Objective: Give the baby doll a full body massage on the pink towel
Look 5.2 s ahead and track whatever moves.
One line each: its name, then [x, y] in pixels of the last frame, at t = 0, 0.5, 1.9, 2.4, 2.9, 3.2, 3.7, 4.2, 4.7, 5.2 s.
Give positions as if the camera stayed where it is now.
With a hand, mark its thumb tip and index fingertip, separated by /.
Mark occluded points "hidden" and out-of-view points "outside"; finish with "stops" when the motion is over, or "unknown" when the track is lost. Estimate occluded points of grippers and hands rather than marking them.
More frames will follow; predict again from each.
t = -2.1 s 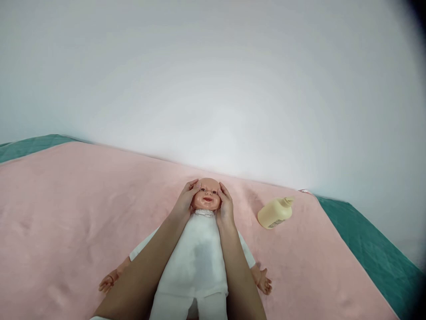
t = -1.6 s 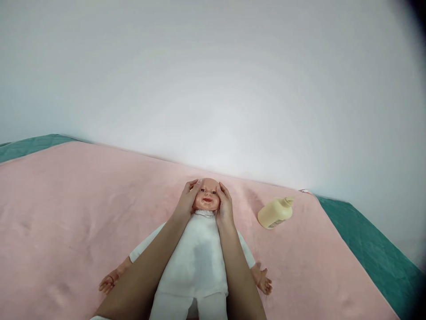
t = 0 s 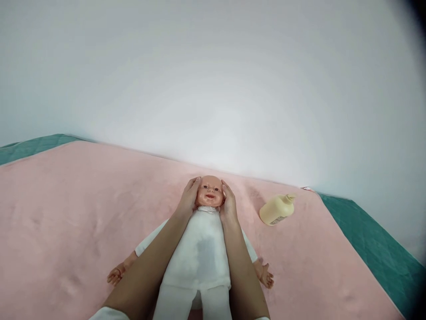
left hand: [202, 178]/[203, 179] [208, 191]/[201, 178] [208, 201]/[199, 181] [202, 193]/[198, 181] [201, 189]/[196, 179] [210, 200]/[198, 179] [208, 200]/[197, 180] [206, 199]/[198, 179] [208, 201]/[198, 180] [208, 203]/[198, 179]

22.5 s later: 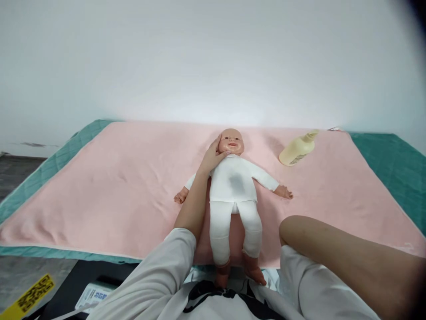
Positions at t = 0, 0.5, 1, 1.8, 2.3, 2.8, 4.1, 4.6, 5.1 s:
left hand: [230, 151]/[222, 134] [230, 151]/[222, 134] [230, 151]/[221, 134] [230, 151]/[222, 133] [208, 142]/[209, 137] [194, 197]/[196, 198] [184, 163]/[182, 167] [184, 164]/[182, 166] [176, 164]/[162, 167]

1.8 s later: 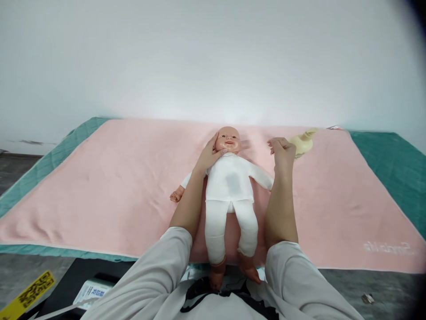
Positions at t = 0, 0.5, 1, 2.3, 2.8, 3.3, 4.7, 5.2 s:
left hand: [227, 149]/[219, 132] [203, 140]/[205, 135] [190, 196]/[192, 197] [180, 162]/[178, 166] [180, 163]/[178, 165] [172, 162]/[157, 165] unknown
right hand: [273, 141]/[271, 149] [271, 172]/[270, 185] [271, 190]/[264, 192] unknown

